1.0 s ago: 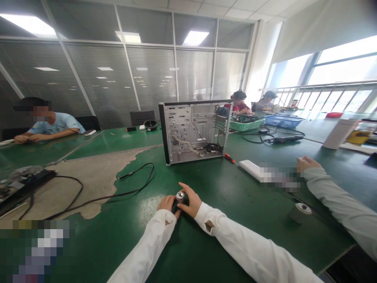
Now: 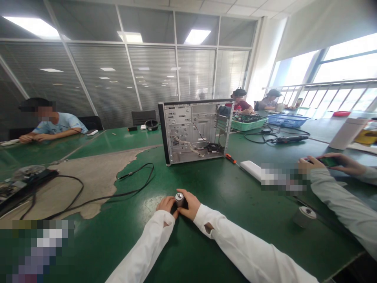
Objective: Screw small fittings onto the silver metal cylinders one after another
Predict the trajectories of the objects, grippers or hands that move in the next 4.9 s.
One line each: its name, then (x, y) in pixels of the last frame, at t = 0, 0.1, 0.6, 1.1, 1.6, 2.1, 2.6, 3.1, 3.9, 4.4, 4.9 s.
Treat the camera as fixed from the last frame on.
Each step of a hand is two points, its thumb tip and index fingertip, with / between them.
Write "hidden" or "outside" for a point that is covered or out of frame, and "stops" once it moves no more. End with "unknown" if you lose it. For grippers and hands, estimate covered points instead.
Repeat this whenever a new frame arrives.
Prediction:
silver metal cylinder: (180, 200) (180, 200) (179, 199) (179, 200) (179, 201) (180, 200) (181, 198) (182, 191) (186, 188) (191, 187) (189, 194)
right hand: (181, 210)/(177, 191) (181, 210)/(177, 191) (182, 203)/(180, 191) (182, 204)/(177, 196) (181, 207)/(177, 197) (180, 201)/(182, 193) (183, 194)/(187, 192) (188, 187)/(191, 191) (191, 184)/(186, 187) (191, 187)/(187, 188) unknown

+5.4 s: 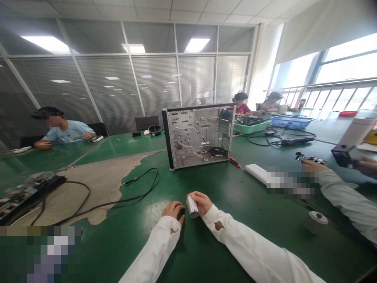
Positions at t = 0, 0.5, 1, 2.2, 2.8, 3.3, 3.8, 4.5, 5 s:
silver metal cylinder: (192, 207) (189, 204) (186, 203) stops
small metal fitting: hidden hidden hidden (185, 199) (190, 191) (194, 189) (194, 189) (191, 197) (192, 201)
right hand: (192, 196)/(189, 197) (191, 202)/(188, 194) (187, 206)/(183, 197) (187, 203)/(184, 199) (190, 193)/(190, 192) (196, 190)/(195, 188) (197, 188)/(196, 189) (192, 200)/(192, 197) (193, 205)/(191, 202)

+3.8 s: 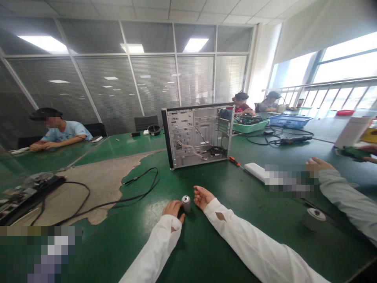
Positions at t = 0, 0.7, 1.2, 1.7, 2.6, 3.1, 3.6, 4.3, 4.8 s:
silver metal cylinder: (186, 204) (186, 204) (186, 204) (186, 204) (186, 204) (186, 204) (186, 206) (263, 220) (333, 232)
small metal fitting: (194, 188) (192, 196) (192, 200) stops
right hand: (197, 187)/(196, 188) (192, 199)/(192, 195) (194, 204)/(191, 201) (199, 199)/(195, 189) (202, 187)/(202, 185) (194, 202)/(190, 191) (187, 211)/(183, 198) unknown

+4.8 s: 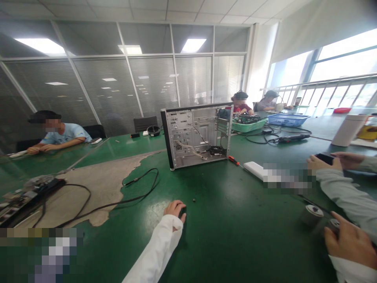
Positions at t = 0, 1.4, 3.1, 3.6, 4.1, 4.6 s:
silver metal cylinder: (331, 228) (315, 214) stops
silver metal cylinder: (312, 215) (312, 215) (312, 215) (312, 215) (300, 208) (296, 205)
right hand: (324, 227)/(332, 210) (196, 203)/(190, 205) unknown

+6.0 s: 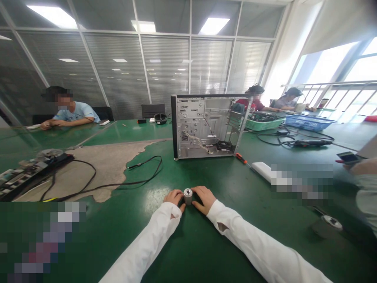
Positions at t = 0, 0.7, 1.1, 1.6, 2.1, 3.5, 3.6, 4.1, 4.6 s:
silver metal cylinder: (188, 197) (187, 196) (189, 194) (190, 190) (201, 184) (198, 181) (197, 181) (193, 181) (198, 175)
right hand: (194, 203)/(191, 191) (192, 203)/(187, 191) (191, 196)/(192, 187) (196, 186)/(196, 188) (203, 183)/(198, 187) (202, 183)/(198, 186) (201, 183)/(198, 186) (200, 186)/(201, 186) (199, 182)/(196, 172)

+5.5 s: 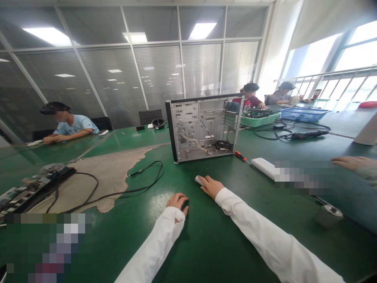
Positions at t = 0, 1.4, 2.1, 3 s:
silver metal cylinder: (200, 181) (245, 172) (265, 182) (276, 183)
right hand: (202, 187)/(199, 178) (246, 178)/(248, 172) (267, 189)/(272, 187) (280, 186)/(282, 176)

